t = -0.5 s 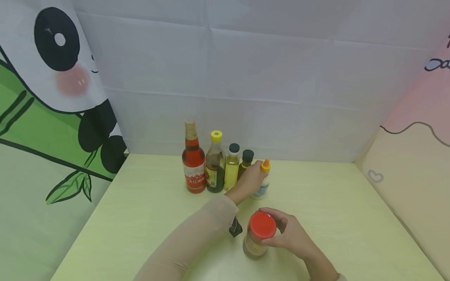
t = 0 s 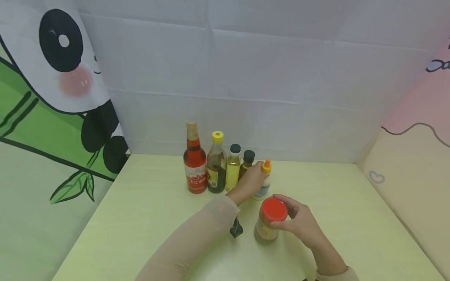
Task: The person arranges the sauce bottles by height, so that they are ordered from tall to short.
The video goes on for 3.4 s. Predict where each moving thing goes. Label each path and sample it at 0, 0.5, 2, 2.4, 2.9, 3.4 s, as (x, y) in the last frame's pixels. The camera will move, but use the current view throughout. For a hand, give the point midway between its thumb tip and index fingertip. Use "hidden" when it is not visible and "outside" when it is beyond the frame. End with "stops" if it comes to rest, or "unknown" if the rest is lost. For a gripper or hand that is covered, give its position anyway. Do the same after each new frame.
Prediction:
short jar with red lid: (271, 219) (280, 206) (281, 186) (281, 185) (281, 183) hidden
right hand: (265, 207) (275, 192) (278, 173) stops

